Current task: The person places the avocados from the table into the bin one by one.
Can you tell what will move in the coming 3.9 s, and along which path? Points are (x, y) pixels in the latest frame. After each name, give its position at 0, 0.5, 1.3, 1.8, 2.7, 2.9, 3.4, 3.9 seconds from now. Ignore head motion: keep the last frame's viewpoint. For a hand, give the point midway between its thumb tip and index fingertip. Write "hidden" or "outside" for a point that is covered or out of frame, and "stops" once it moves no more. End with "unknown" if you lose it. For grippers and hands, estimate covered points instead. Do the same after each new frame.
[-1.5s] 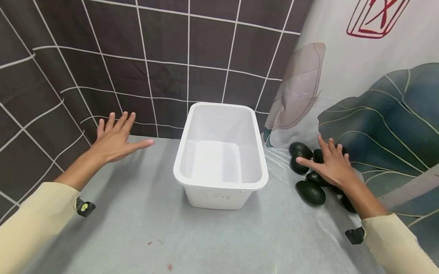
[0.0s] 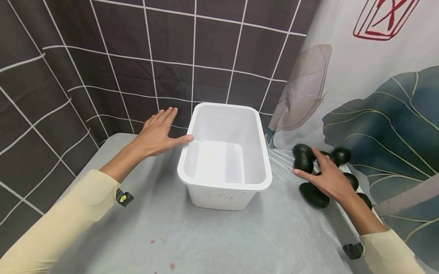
left hand: (185, 121) (195, 122) (203, 119) (208, 117) (211, 120) stops
right hand: (311, 158) (310, 162) (311, 167) (312, 169) (312, 181) (313, 182) (317, 186) (318, 190)

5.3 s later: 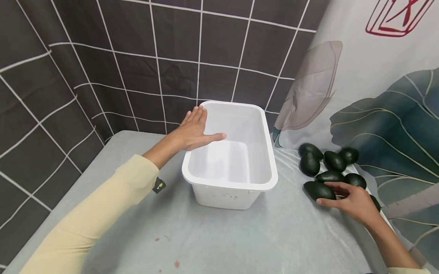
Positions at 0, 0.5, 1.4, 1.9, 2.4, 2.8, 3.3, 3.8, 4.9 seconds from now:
dark green avocado: (320, 193) (316, 183) (308, 171) (305, 166) (300, 163) (299, 159) (297, 153) (297, 147) (293, 132)
right hand: (327, 192) (322, 184) (314, 172) (311, 166) (306, 164) (305, 158) (302, 153) (303, 147) (298, 133)

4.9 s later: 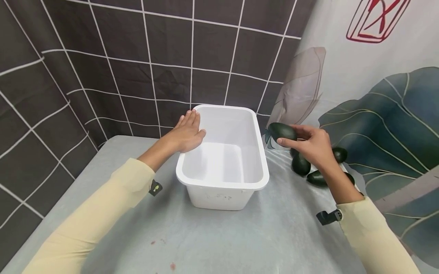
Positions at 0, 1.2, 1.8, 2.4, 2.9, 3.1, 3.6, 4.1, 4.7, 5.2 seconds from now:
dark green avocado: (283, 132) (274, 120) (266, 114) (255, 112) (249, 110) (247, 108) (246, 109) (244, 109) (243, 108) (242, 116)
right hand: (288, 133) (277, 122) (269, 117) (261, 114) (256, 113) (255, 112) (251, 112) (250, 110) (247, 109) (246, 110)

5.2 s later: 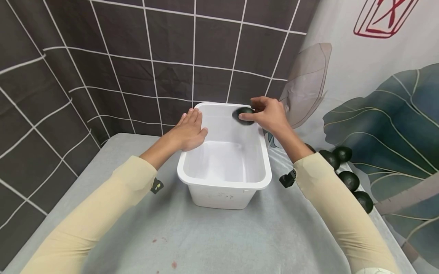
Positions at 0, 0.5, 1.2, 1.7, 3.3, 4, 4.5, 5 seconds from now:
dark green avocado: (244, 116) (217, 160) stops
right hand: (249, 108) (251, 109) (253, 110) (255, 112) (275, 119) (282, 125) (284, 132) (287, 137)

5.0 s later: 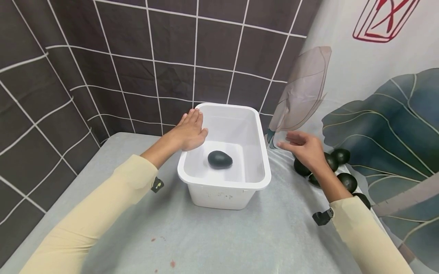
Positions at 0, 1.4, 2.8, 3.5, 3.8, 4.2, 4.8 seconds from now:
right hand: (286, 138) (300, 149) (319, 159) (334, 165) (341, 168) (350, 172) (361, 181)

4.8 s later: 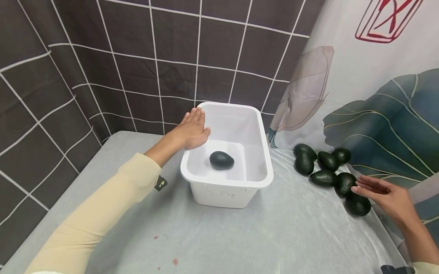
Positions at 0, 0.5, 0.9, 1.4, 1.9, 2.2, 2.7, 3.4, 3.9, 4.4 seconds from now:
dark green avocado: (357, 204) (357, 204) (357, 204) (357, 205) (357, 204) (357, 203) (363, 199) (357, 186) (353, 180) (347, 173)
right hand: (362, 181) (371, 191) (371, 197) (368, 199) (368, 199) (369, 199) (373, 196) (369, 186) (362, 178) (356, 171)

